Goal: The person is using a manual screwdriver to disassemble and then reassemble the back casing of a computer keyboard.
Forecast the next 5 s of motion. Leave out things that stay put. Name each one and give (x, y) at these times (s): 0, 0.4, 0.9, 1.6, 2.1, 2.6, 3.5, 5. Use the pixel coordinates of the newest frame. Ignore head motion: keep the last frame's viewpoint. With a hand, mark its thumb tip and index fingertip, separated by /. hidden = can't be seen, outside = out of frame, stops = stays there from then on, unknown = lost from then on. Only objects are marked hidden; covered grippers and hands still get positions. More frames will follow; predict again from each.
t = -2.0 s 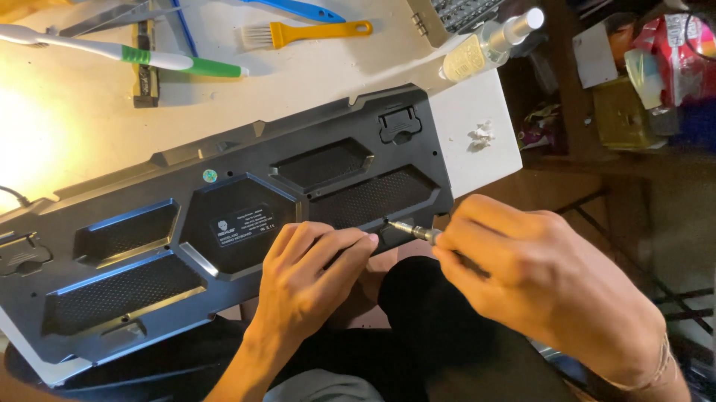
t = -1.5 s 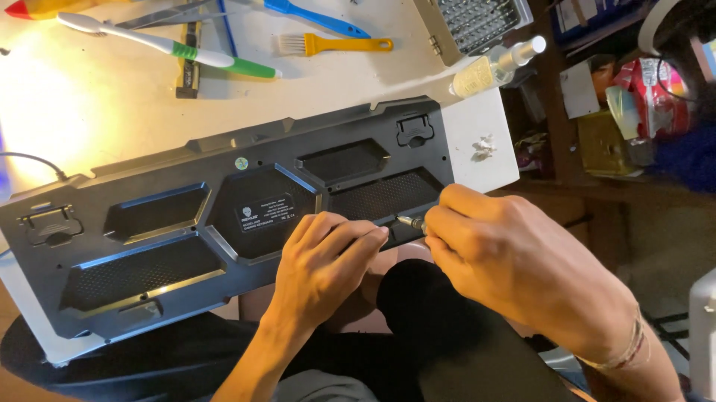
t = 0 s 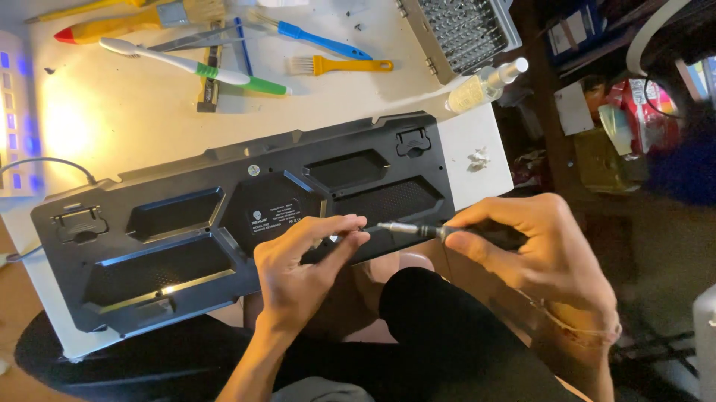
dark grey precision screwdriver: (453, 233) (426, 233) (414, 235) (418, 214) (390, 199) (383, 201) hidden (334, 198)
left hand: (364, 234)/(358, 222) (356, 242)/(345, 230) (350, 244)/(339, 227) (348, 235)/(333, 202) (322, 218)/(306, 187) (321, 218)/(305, 188) stops
right hand: (450, 241)/(444, 232) (423, 239)/(418, 232) (408, 243)/(405, 229) (417, 227)/(421, 210) (387, 208)/(399, 194) (378, 210)/(398, 203) (372, 200)/(366, 226) (353, 222)/(367, 209)

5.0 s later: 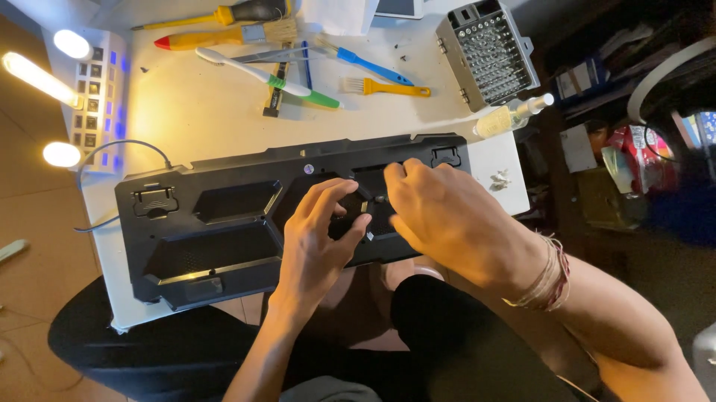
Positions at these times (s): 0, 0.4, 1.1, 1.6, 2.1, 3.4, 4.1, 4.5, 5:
dark grey precision screwdriver: (381, 199) (368, 217) (380, 201) (386, 197) (397, 194) (397, 194) (404, 195) (399, 203) (412, 199)
left hand: (366, 218)/(356, 190) (396, 227)/(371, 193) (393, 202)/(361, 197) (391, 197)/(382, 186) (399, 196)/(396, 185) (404, 195)/(395, 183) (405, 198)/(403, 186) (406, 202)/(390, 202) (409, 204)/(417, 196)
right hand: (396, 222)/(411, 209) (364, 176)/(362, 161) (451, 187)/(438, 181) (435, 231)/(441, 200) (436, 226)/(442, 197) stops

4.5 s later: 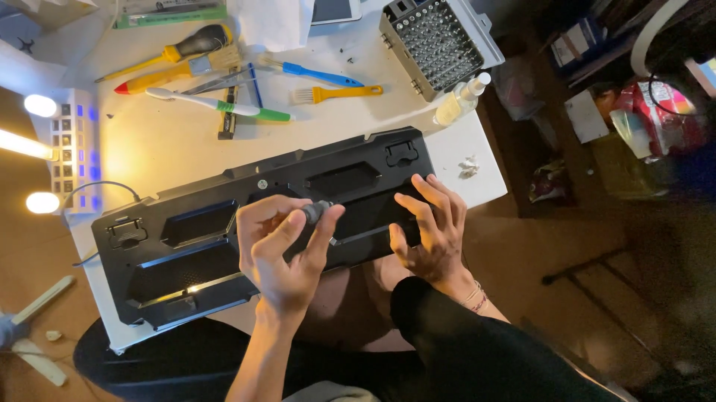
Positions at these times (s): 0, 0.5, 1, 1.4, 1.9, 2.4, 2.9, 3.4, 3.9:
dark grey precision screwdriver: (315, 211) (327, 205) (319, 204) (325, 210) (332, 207) (328, 208) (310, 210) (251, 216) (260, 217)
left hand: (332, 208)/(296, 212) (330, 210)/(324, 202) (327, 206)/(315, 201) (349, 210)/(326, 206) (340, 207)/(336, 209) (335, 214)/(333, 213) (328, 210)/(305, 217) (251, 206)/(186, 219) (256, 210)/(195, 212)
right hand: (393, 224)/(396, 197) (394, 224)/(396, 197) (393, 224)/(396, 197) (393, 224)/(397, 197) (393, 224)/(396, 196) (393, 224)/(396, 197) (391, 225)/(394, 197) (353, 221)/(333, 203) (348, 220)/(350, 215)

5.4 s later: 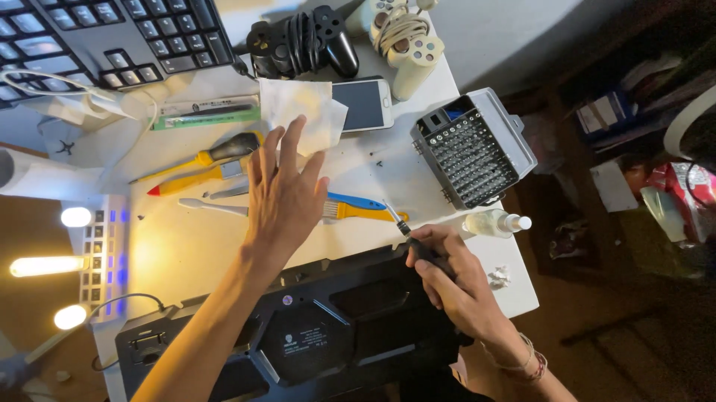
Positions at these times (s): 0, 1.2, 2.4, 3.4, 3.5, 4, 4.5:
dark grey precision screwdriver: (423, 250) (400, 252) (333, 293) (279, 377) (283, 377) (284, 383) (288, 380)
green and white toothbrush: (238, 210) (243, 219) (249, 237) stops
white paper tissue: (302, 114) (324, 173) stops
metal tweezers: (229, 192) (244, 197) (239, 208) stops
left hand: (321, 177)/(317, 159) (246, 240)/(242, 220) (183, 232)/(190, 236) (208, 363)/(221, 354) (204, 371)/(219, 358) (210, 373)/(228, 364) (217, 379)/(239, 363)
right hand: (421, 259)/(413, 239) (404, 269)/(394, 244) (345, 309)/(328, 296) outside/(287, 396) outside/(289, 393) outside (319, 397)/(289, 400)

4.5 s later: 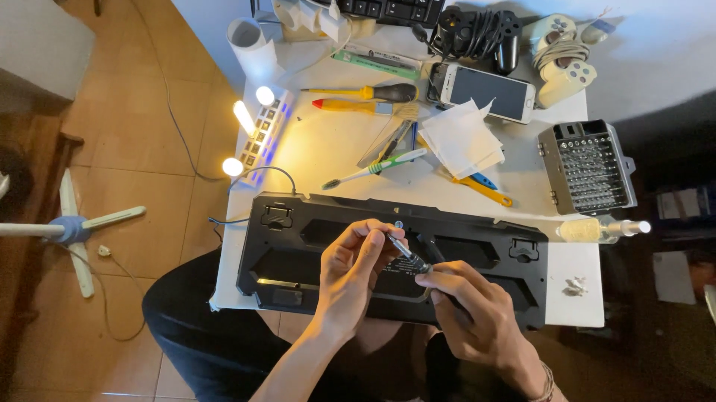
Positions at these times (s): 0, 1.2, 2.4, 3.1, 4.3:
dark grey precision screwdriver: (423, 267) (466, 241) (420, 231) (423, 231) (428, 233)
left hand: (378, 238)/(394, 235) (382, 254)/(378, 233) stops
right hand: (442, 291)/(423, 280) (473, 254)/(452, 239) (447, 222)/(451, 241) (446, 231)/(446, 234) (452, 228)/(453, 234)

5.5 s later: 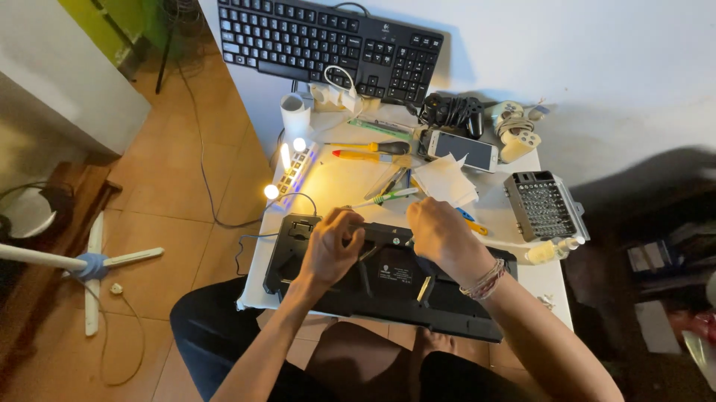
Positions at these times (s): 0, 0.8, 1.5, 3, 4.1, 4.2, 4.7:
dark grey precision screwdriver: (409, 241) hidden hidden (413, 242) (419, 238) (420, 237) (435, 225)
left hand: (361, 232)/(363, 223) (323, 168)/(326, 169) (334, 176)/(337, 165) (393, 258)/(391, 255) stops
right hand: (430, 234)/(430, 237) (419, 239)/(421, 229) (413, 242)/(409, 229) (425, 238)/(431, 246) (415, 238)/(423, 238) (423, 239)/(419, 233) (426, 230)/(439, 204)

